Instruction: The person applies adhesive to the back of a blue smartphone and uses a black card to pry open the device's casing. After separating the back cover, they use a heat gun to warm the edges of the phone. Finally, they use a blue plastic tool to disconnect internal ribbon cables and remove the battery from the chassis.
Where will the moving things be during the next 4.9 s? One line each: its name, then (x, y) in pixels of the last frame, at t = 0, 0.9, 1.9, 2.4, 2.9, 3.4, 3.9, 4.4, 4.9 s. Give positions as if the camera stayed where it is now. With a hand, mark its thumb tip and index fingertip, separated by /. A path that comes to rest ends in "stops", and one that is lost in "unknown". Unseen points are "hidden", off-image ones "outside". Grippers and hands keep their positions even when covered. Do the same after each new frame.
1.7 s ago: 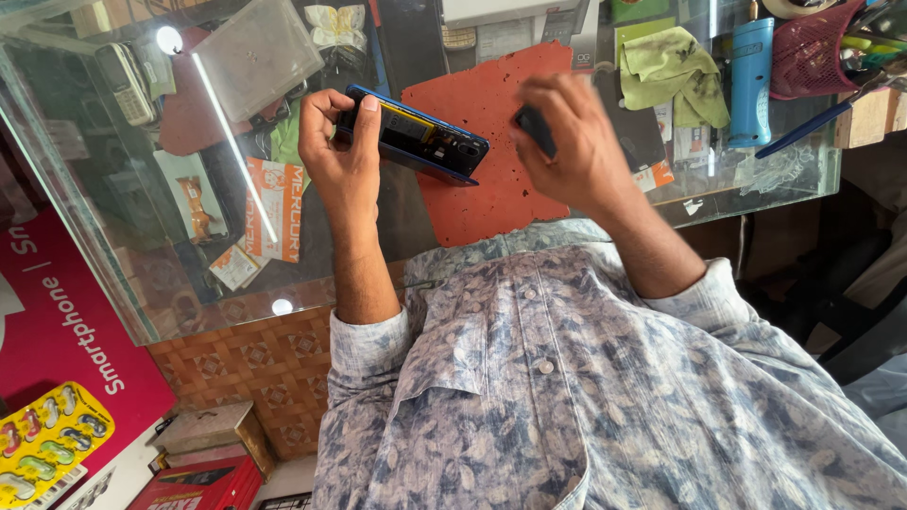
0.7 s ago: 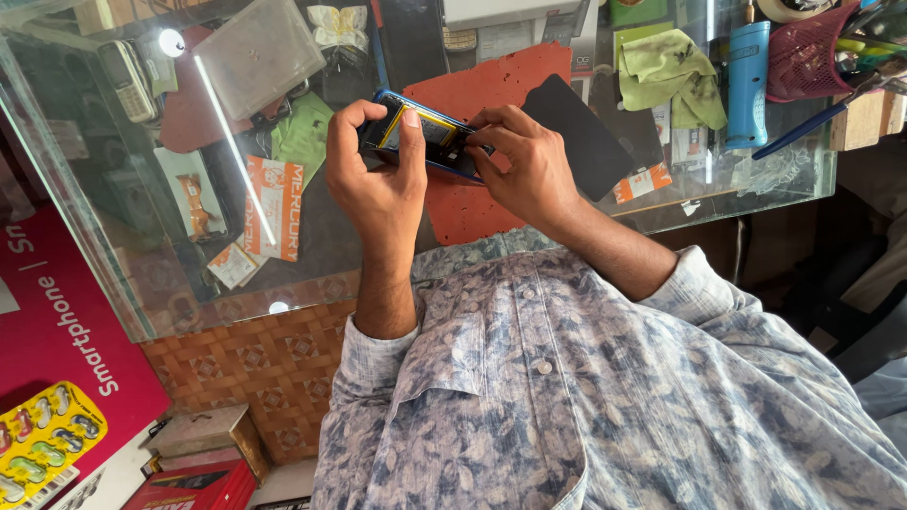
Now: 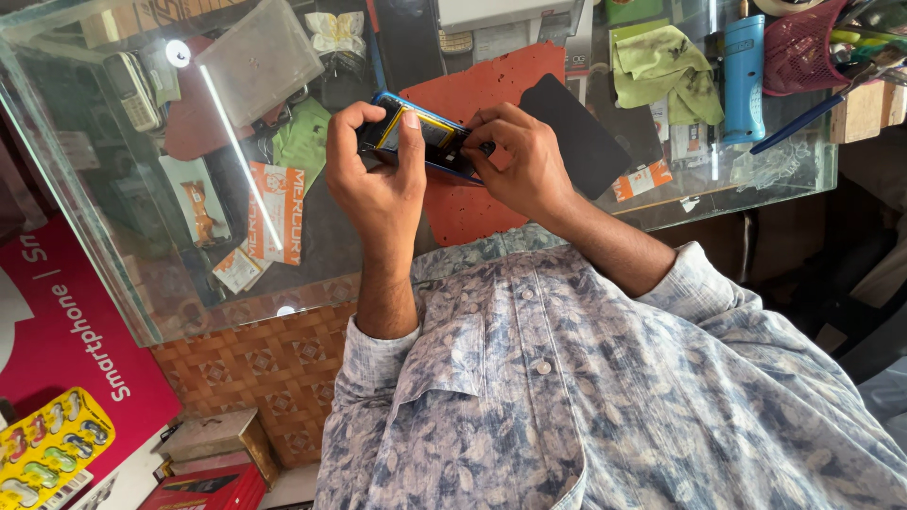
small black prying card: (486, 147) (528, 123) stops
light blue electric tool with metal tip: (743, 79) (709, 57) (631, 122) (747, 139) (604, 216) (584, 244) (625, 110) (590, 239) (561, 251)
left hand: (409, 114)/(380, 118) (413, 103)/(377, 113) (405, 103)/(371, 113) (407, 104)/(374, 114) (417, 99)/(380, 111) stops
right hand: (468, 153)/(471, 142) (696, 84)/(737, 52) (595, 131)/(594, 127) (663, 164)/(671, 123) (532, 194)/(543, 178) (518, 208)/(527, 196) (562, 127)/(565, 112) (522, 203)/(529, 190) (505, 215)/(508, 204)

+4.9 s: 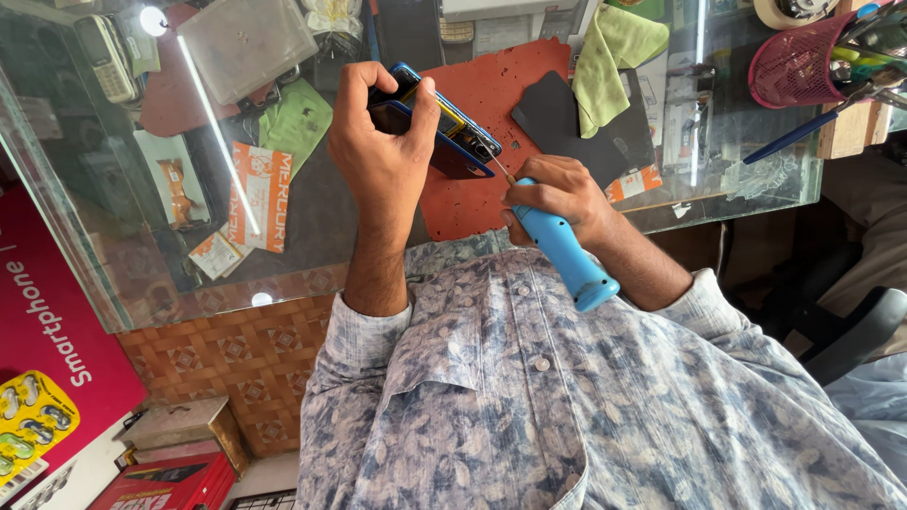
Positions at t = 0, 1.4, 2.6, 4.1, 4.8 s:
blue smartphone with yellow-edged battery: (444, 113) (425, 118) (453, 137) (491, 162) (443, 146)
phone back cover: (445, 147) (446, 158) (448, 195) (347, 156) (347, 156)
light blue electric tool with metal tip: (563, 246) (700, 116) (777, 93) stops
black phone-sized sheet: (572, 130) (572, 130) (572, 130) (572, 130) (598, 112)
left hand: (430, 80)/(391, 90) (401, 93)/(373, 83) (412, 168)/(395, 103) (487, 169)/(484, 150) (433, 152)/(432, 134)
right hand: (505, 208)/(510, 197) (714, 79)/(701, 76) (491, 151)/(487, 108) (500, 115)/(518, 73) (538, 156)/(560, 98)

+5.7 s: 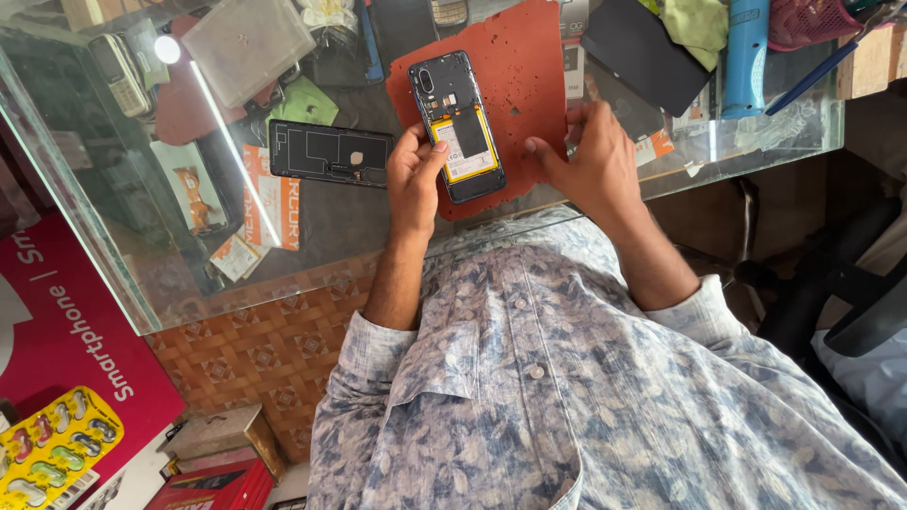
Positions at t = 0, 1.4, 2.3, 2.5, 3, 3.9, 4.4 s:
blue smartphone with yellow-edged battery: (456, 126) (447, 128) (440, 131) (470, 138) (515, 151) (521, 138) (521, 138)
phone back cover: (332, 153) (332, 153) (332, 153) (332, 153) (332, 153) (329, 158) (396, 171)
thin dark blue screwdriver: hidden hidden hidden (713, 94) (592, 65) (592, 91) (568, 130)
left hand: (445, 139)/(445, 117) (433, 134)/(430, 128) (423, 140)/(421, 137) (467, 166)/(466, 149) (490, 186)/(489, 115) (323, 155)/(305, 142) (396, 180)/(374, 175)
right hand: (531, 148)/(574, 124) outside unknown

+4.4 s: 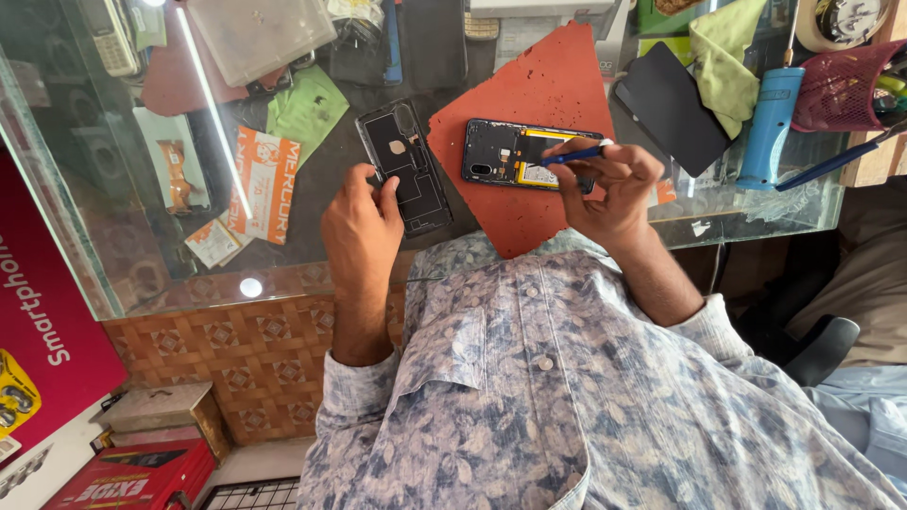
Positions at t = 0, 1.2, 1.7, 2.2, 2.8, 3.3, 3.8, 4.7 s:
blue smartphone with yellow-edged battery: (527, 156) (533, 139) (537, 138) (536, 137) (528, 138) (531, 138) stops
phone back cover: (404, 167) (401, 146) stops
thin dark blue screwdriver: (574, 154) (528, 154) (535, 145) (540, 208) (611, 163) (650, 110) (622, 120) (548, 149)
left hand: (397, 176)/(375, 168) (512, 176)/(497, 129) (510, 174)/(499, 154) (505, 171)/(499, 150) (508, 163)/(502, 162) (503, 159)/(499, 152) (515, 159)/(505, 159) (500, 168)/(492, 132)
right hand: (559, 167)/(605, 149) (519, 174)/(536, 154) (526, 166)/(546, 138) (525, 195)/(519, 166) (578, 139)/(593, 132) (614, 117)/(682, 92) (583, 133)/(659, 85) (535, 163)/(574, 142)

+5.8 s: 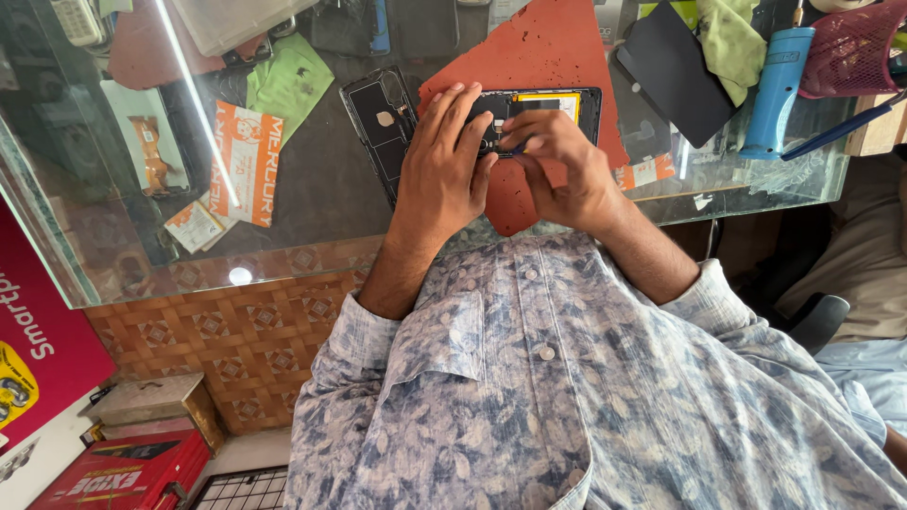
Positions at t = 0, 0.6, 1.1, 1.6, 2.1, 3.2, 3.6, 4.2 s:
thin dark blue screwdriver: (516, 144) (523, 138) (564, 116) (549, 112) (515, 121) (473, 216) (474, 207) (549, 114)
left hand: (492, 152)/(485, 115) (495, 151)/(489, 119) (509, 157)/(505, 151) (439, 135)/(431, 134) (405, 152)/(398, 149) (489, 159)/(478, 124) (439, 149)/(450, 117) (481, 166)/(456, 113)
right hand: (520, 157)/(532, 138) (524, 149)/(540, 117) (549, 133)/(598, 88) (536, 125)/(585, 91) (508, 125)/(522, 110) (510, 158)/(485, 139) (487, 227)/(473, 208) (531, 135)/(565, 95)

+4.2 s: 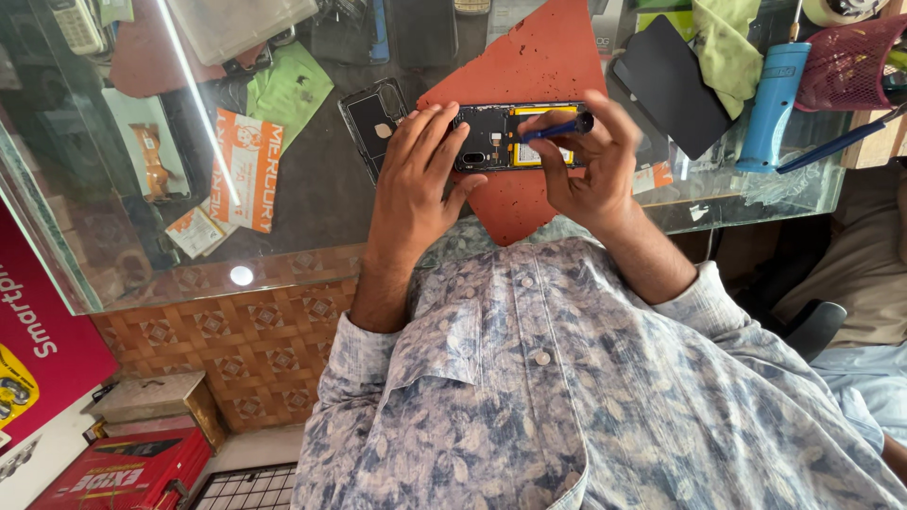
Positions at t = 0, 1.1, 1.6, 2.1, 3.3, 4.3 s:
thin dark blue screwdriver: (556, 129) (564, 117) (555, 115) (540, 130) (527, 114) (572, 84)
left hand: (487, 177)/(463, 125) (501, 181)/(482, 130) (499, 179)/(483, 132) (500, 178)/(481, 132) (499, 174)/(481, 129) (509, 134)/(503, 129)
right hand: (537, 147)/(571, 111) (566, 130)/(561, 121) (545, 123)/(586, 105) (529, 141)/(548, 125) (514, 129)/(539, 87) (558, 101)/(611, 52)

